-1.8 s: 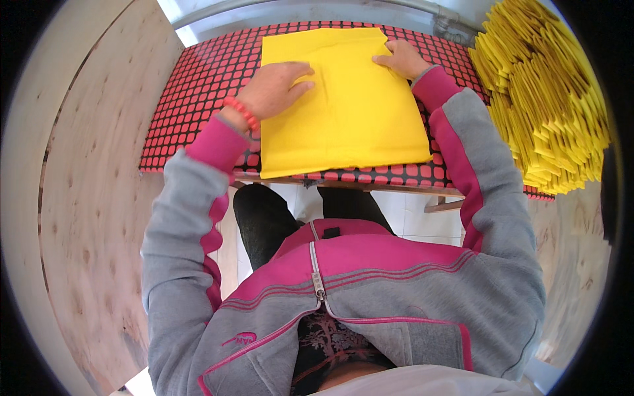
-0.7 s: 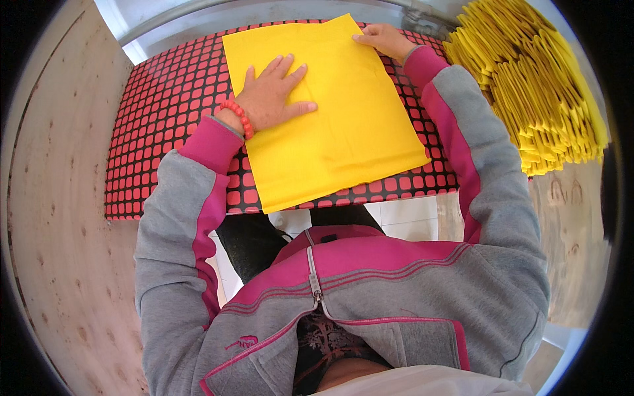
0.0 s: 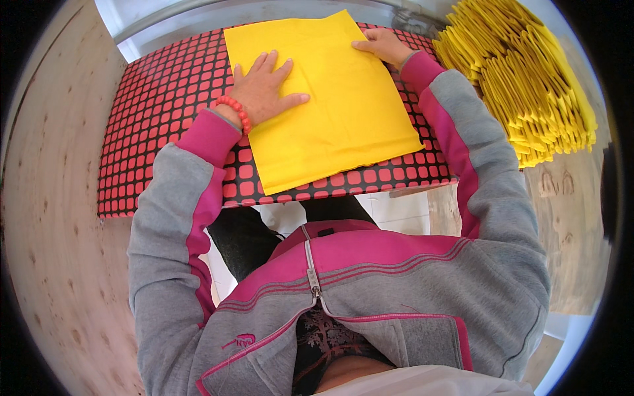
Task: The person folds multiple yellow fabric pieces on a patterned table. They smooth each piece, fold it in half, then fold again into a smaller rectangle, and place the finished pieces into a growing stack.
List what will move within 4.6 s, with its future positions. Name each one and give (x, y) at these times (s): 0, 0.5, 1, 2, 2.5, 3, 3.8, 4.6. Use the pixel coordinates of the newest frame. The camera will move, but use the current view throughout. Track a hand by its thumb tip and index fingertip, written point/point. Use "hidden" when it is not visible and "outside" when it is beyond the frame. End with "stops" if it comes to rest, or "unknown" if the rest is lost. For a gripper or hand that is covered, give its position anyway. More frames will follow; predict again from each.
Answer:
right hand: (353, 45)/(356, 46) (369, 47)/(371, 55) (372, 54)/(371, 58) (358, 35)/(358, 43) (356, 29)/(358, 38) (344, 35)/(340, 32) (366, 39)/(363, 47) (380, 68)/(382, 73)

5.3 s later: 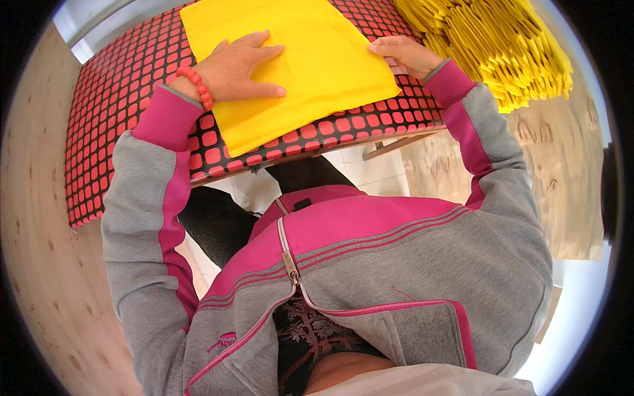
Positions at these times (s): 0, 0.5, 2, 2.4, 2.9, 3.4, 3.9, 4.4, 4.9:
left hand: (276, 92)/(277, 46) (278, 99)/(279, 48) (261, 66)/(246, 35) (260, 62)/(249, 30) (258, 62)/(245, 32) (260, 65)/(246, 33) (258, 63)/(245, 31) (258, 58)/(244, 25) (253, 61)/(241, 30)
right hand: (369, 47)/(360, 53) (372, 54)/(375, 59) outside/(308, 2) outside outside outside/(309, 1) (303, 3)/outside outside outside

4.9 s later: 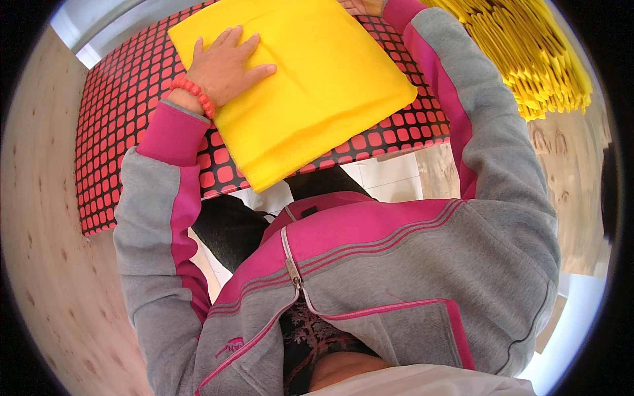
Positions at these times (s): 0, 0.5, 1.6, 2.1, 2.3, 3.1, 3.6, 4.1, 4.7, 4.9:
yellow fabric piece: (291, 73) (287, 75) (280, 76) stops
left hand: (266, 69)/(252, 35) (253, 56)/(241, 25) (247, 61)/(237, 33) unknown
right hand: outside outside outside outside outside outside/(303, 1) outside stops

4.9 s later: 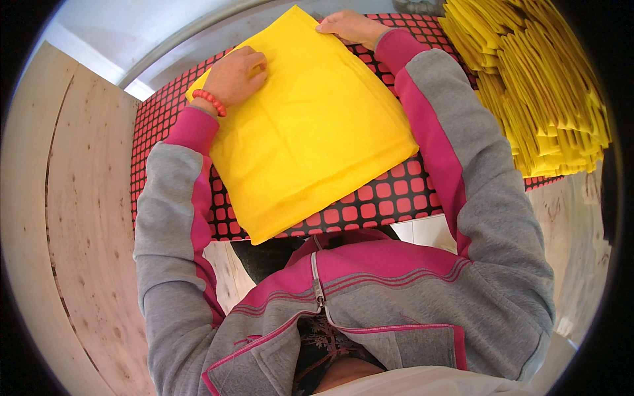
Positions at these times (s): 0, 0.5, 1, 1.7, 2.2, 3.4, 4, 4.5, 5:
yellow fabric piece: (301, 123) (300, 123) (300, 123) (304, 122) (306, 119) (283, 107) (300, 122) (286, 121) (288, 119)
left hand: (262, 72)/(261, 66) (273, 62)/(269, 52) (273, 67)/(269, 57) (292, 82)/(289, 51) (294, 82)/(289, 50) (321, 171)/(303, 143) (292, 191)/(293, 188) (277, 197)/(284, 190) (211, 210)/(215, 196)
right hand: (315, 26)/(316, 35) (315, 26)/(315, 35) (315, 25)/(315, 35) (310, 25)/(307, 37) (306, 39)/(309, 44) (363, 91)/(359, 82) (353, 244)/(353, 229) (390, 160)/(371, 145) (408, 129)/(396, 114)

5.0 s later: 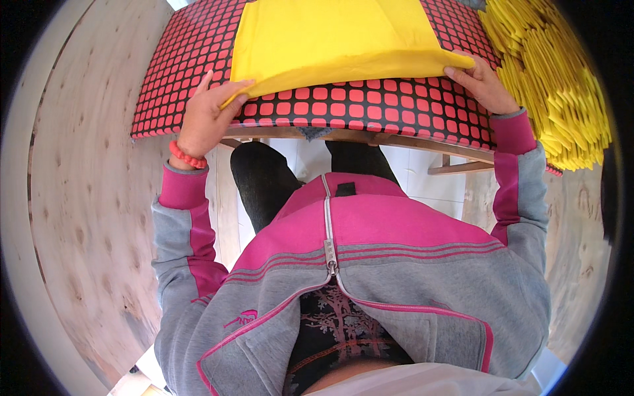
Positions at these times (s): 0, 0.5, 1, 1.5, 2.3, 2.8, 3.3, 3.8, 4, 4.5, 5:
left hand: (240, 95)/(249, 83) (235, 49)/(237, 47) (240, 49)/(233, 56) (239, 50)/(232, 53) (312, 65)/(303, 31) (355, 99)/(345, 57) (346, 98)/(342, 58) (282, 98)/(253, 63) (273, 97)/(242, 66) (335, 89)/(326, 52) (270, 92)/(248, 62)
right hand: (446, 69)/(436, 58) (439, 46)/(432, 40) (429, 41)/(437, 45) (428, 40)/(436, 40) (427, 40)/(433, 24) (431, 43)/(438, 32) (339, 96)/(343, 58) (418, 88)/(431, 57) (429, 86)/(444, 59) (363, 86)/(364, 58) (424, 76)/(429, 54)

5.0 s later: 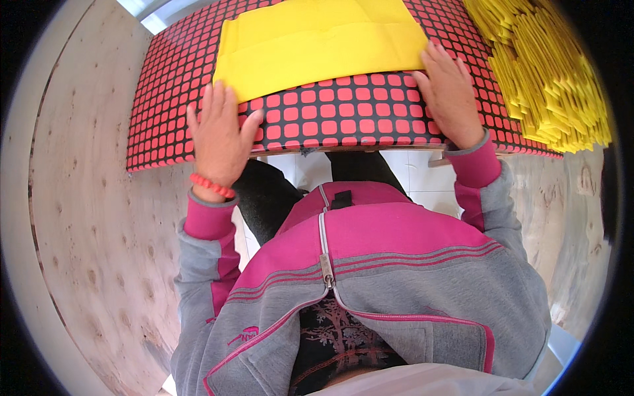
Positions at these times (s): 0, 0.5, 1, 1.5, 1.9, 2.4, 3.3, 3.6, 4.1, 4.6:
yellow fabric piece: (319, 42) (319, 42) (319, 36) (316, 40) (321, 75) (300, 95) (314, 86) (317, 85) (320, 78) (315, 70)
left hand: (258, 113)/(232, 85) (272, 113)/(253, 79) (312, 81)/(318, 53) (266, 74)/(289, 58) (235, 112)/(238, 98) (259, 169)/(271, 151) (241, 73)/(241, 48) (284, 160)/(285, 117) (241, 140)/(251, 132) (225, 129)/(226, 124)
right hand: (414, 78)/(418, 53) (427, 86)/(424, 61) (387, 80)/(385, 48) (417, 69)/(407, 55) (358, 159)/(356, 153) (350, 152)/(334, 129) (331, 121)/(331, 115) (325, 122)/(326, 117) (371, 111)/(370, 106) (418, 74)/(413, 67)

